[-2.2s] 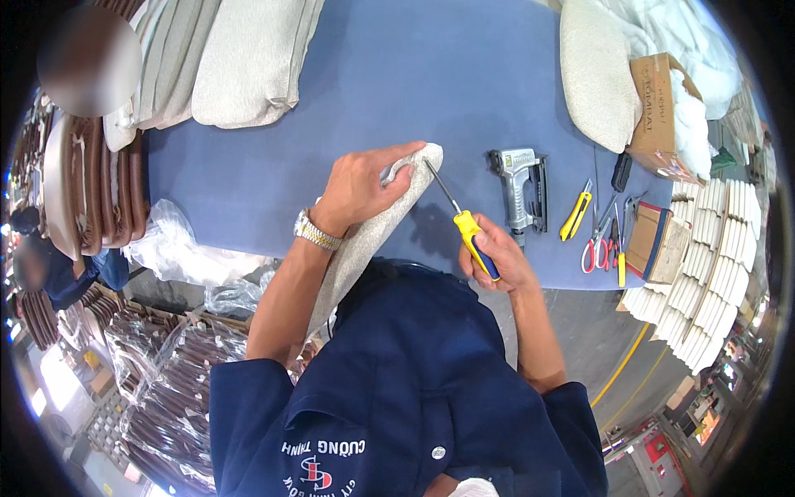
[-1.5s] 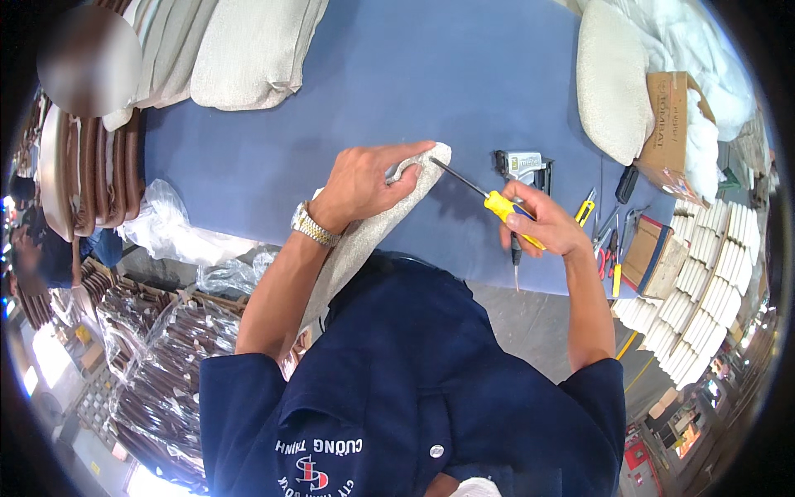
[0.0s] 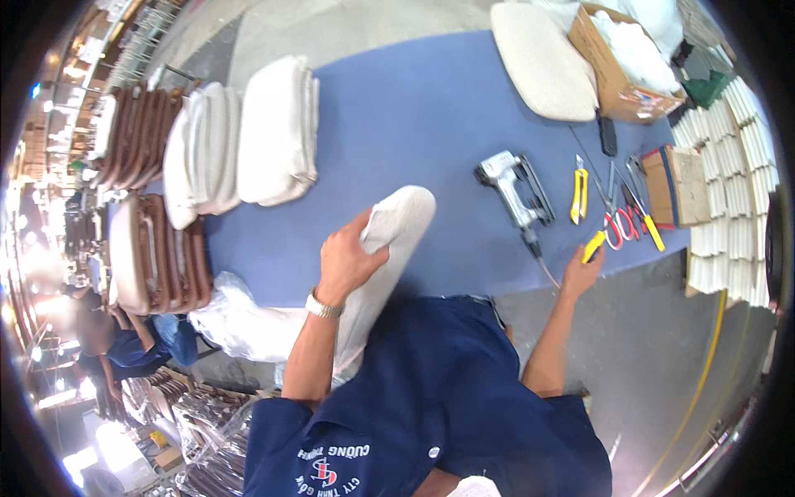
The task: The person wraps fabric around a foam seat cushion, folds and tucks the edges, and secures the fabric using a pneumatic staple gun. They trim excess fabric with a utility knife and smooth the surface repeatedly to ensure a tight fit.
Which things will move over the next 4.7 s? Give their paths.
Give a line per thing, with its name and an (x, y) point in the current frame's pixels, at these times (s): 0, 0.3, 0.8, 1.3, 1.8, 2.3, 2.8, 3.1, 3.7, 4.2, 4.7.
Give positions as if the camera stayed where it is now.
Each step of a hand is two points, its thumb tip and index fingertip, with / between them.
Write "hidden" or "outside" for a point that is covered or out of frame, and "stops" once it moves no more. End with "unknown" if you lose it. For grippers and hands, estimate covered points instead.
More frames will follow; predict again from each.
beige fabric-covered seat cushion: (379, 267) (343, 219) (370, 230) (329, 230) (372, 183) (401, 191) (381, 185) (375, 171) (385, 158) (379, 148) (374, 142)
yellow and blue handled screwdriver: (598, 240) (601, 211) (602, 222) stops
left hand: (386, 245)/(372, 209) (310, 261)/(289, 219) (349, 331)/(310, 236) (321, 263)/(315, 210) (367, 240)/(327, 180) (398, 184)/(355, 141) (388, 199)/(367, 166) (372, 144)/(361, 123) (378, 104)/(376, 96) (362, 98)/(372, 92) (379, 95)/(392, 80)
right hand: (584, 248)/(604, 244) (591, 207)/(604, 196) (421, 246)/(409, 152) (385, 233)/(362, 162) (446, 74)/(416, 48) (424, 130)/(400, 129) (383, 120)/(386, 102) (389, 123)/(391, 103) (389, 105)/(395, 98) (392, 100)/(384, 88) (390, 106)/(384, 95)

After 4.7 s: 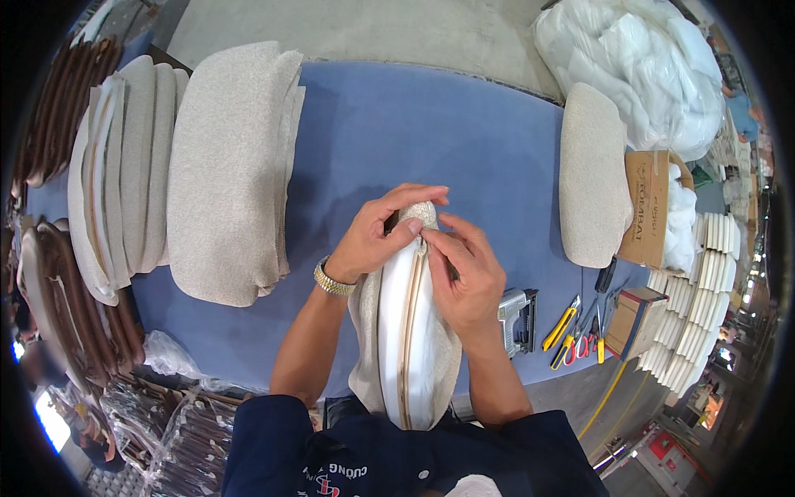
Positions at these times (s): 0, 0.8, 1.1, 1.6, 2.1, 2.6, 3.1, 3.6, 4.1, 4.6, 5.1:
beige fabric-covered seat cushion: (405, 317) (410, 321) (406, 321) (402, 320) (397, 314) (394, 306) (393, 304) (386, 305) (381, 304) (391, 306) (386, 302)
silver pneumatic staple gun: (515, 321) (517, 308) (544, 310) (500, 291) (491, 292) (484, 286) (481, 296) (474, 292) (486, 286) (506, 298) (498, 299)
left hand: (421, 224)/(443, 193) (421, 246)/(446, 186) (420, 223)/(446, 192) (414, 241)/(442, 193) (410, 243)/(439, 194) (403, 241)/(434, 194) (435, 169)/(453, 140) (411, 159)/(406, 128) (413, 158)/(417, 126) (437, 164)/(453, 141) (430, 166)/(449, 143)
right hand: (431, 246)/(429, 228) (505, 328)/(527, 292) (534, 318)/(551, 278) (488, 318)/(467, 234) (477, 330)/(449, 231) (466, 331)/(443, 226) (454, 332)/(444, 229) (438, 346)/(432, 225) (454, 307)/(428, 219) (475, 304)/(451, 231) (468, 302)/(442, 229)

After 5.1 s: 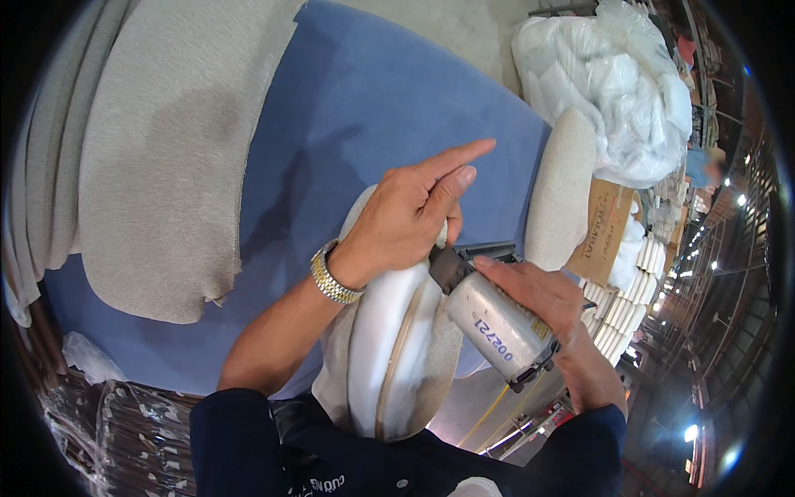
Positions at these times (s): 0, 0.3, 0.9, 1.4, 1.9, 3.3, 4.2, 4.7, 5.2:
beige fabric-covered seat cushion: (389, 326) (390, 327) (389, 327) (386, 326) (384, 334) outside outside (204, 381) (296, 380)
silver pneumatic staple gun: (494, 318) (489, 307) (488, 299) (488, 274) (514, 292) (455, 314) stops
left hand: (469, 175)/(484, 149) (461, 163)/(466, 124) (455, 154)/(462, 119) (451, 151)/(459, 115) (443, 138)/(459, 140) outside outside (166, 445)/(138, 414) (217, 429)/(214, 418)
right hand: (482, 329)/(479, 257) (477, 334)/(472, 245) (472, 344)/(464, 240) (477, 303)/(456, 229) (503, 315)/(521, 272) outside/(506, 471) outside (287, 337)/(306, 309) (454, 329)/(420, 302)

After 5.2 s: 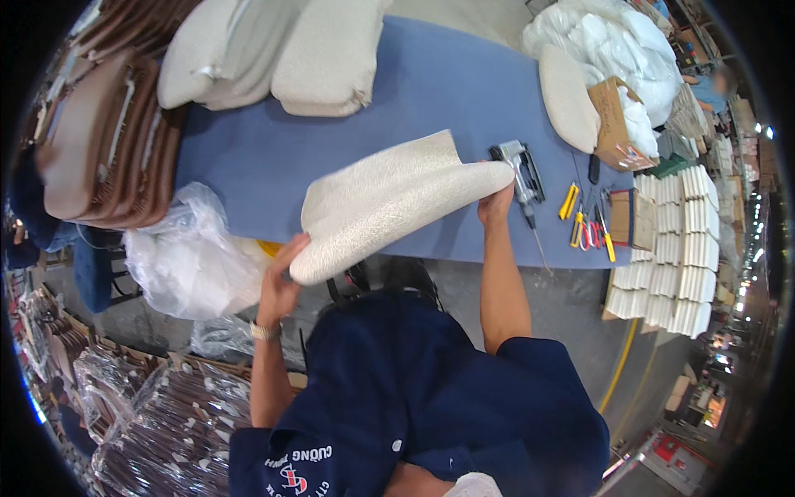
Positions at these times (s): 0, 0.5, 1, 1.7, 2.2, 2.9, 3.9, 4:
beige fabric-covered seat cushion: (395, 205) (398, 233) (390, 238) (402, 237) (398, 238) (401, 228) (403, 192) (401, 191)
left hand: (303, 273)/(308, 241) (295, 236)/(293, 221) (335, 200)/(332, 200) (374, 182)/(364, 175) (369, 189)/(369, 178) (358, 186)/(361, 176) (442, 171)/(458, 157) (440, 170)/(456, 156)
right hand: (517, 174)/(487, 162) (482, 189)/(486, 190) (393, 198)/(390, 187) (376, 176)/(394, 188) (376, 176)/(392, 184) (414, 176)/(423, 181) (451, 193)/(468, 164) (448, 190)/(466, 166)

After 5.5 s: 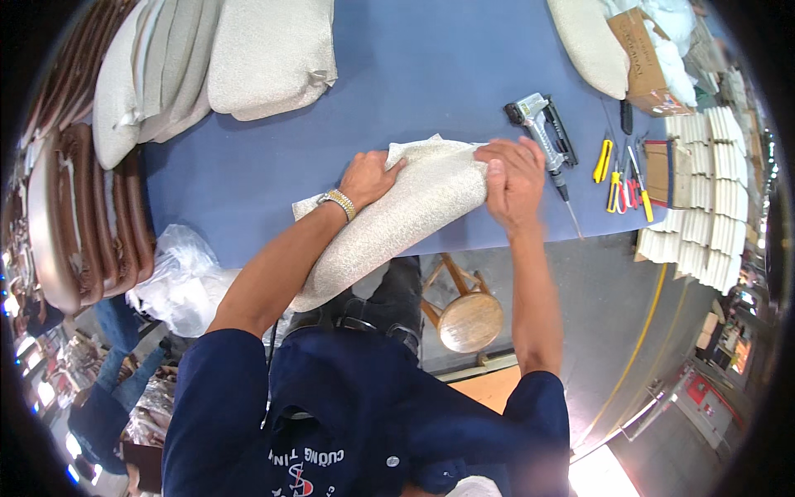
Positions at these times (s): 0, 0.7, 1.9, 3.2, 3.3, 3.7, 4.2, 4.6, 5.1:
beige fabric-covered seat cushion: (397, 217) (397, 224) (452, 147) (404, 204) (406, 201) (407, 160) (425, 146) (402, 142) (395, 176)
left hand: (409, 163)/(384, 171) (369, 211)/(364, 216) (419, 179)/(421, 173) (309, 184)/(294, 162) (321, 188)/(307, 154) (377, 211)/(357, 151) (434, 162)/(415, 103) (479, 117)/(461, 66) (289, 271)/(263, 233)
right hand: (490, 158)/(483, 160) (428, 183)/(434, 189) (449, 229)/(487, 184) (461, 174)/(460, 143) (469, 177)/(463, 142) (461, 97)/(459, 89) (501, 92)/(480, 80) (493, 81)/(464, 85) (514, 88)/(486, 85)

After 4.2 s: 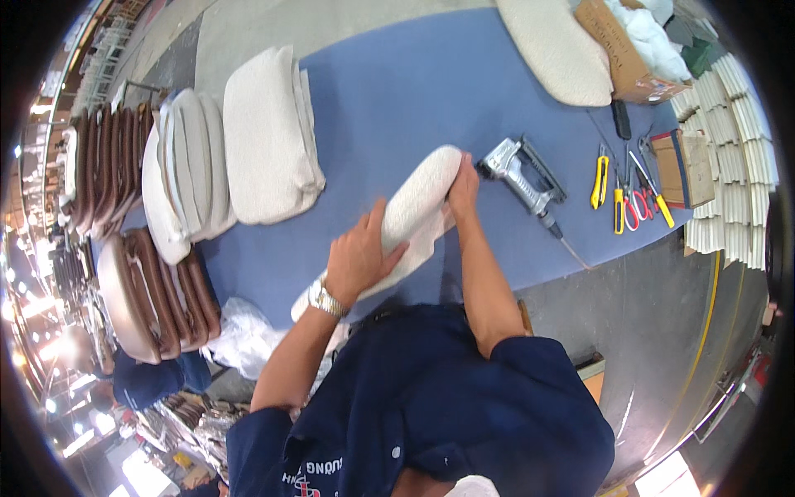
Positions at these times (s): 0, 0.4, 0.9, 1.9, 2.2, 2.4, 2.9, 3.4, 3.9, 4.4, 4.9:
beige fabric-covered seat cushion: (397, 230) (374, 234) (394, 247) (390, 229) (386, 218) (365, 215) (405, 260) (402, 255) (408, 258) (410, 253) (418, 302)
left hand: (402, 246)/(376, 200) (434, 194)/(408, 150) (319, 336)/(297, 310) (435, 190)/(416, 173) (366, 234)/(351, 182) (307, 260)/(294, 232) (350, 252)/(343, 219) (358, 224)/(350, 202) (390, 268)/(384, 228) (396, 285)/(423, 251) (395, 300)/(420, 249)
right hand: (461, 152)/(443, 143) (449, 146)/(428, 156) (476, 141)/(452, 145) (428, 153)/(421, 159) (433, 162)/(431, 151) (450, 146)/(431, 148) (491, 269)/(500, 258) (476, 266)/(482, 261) (467, 268)/(471, 264) (469, 264)/(473, 260) (488, 286)/(505, 277)

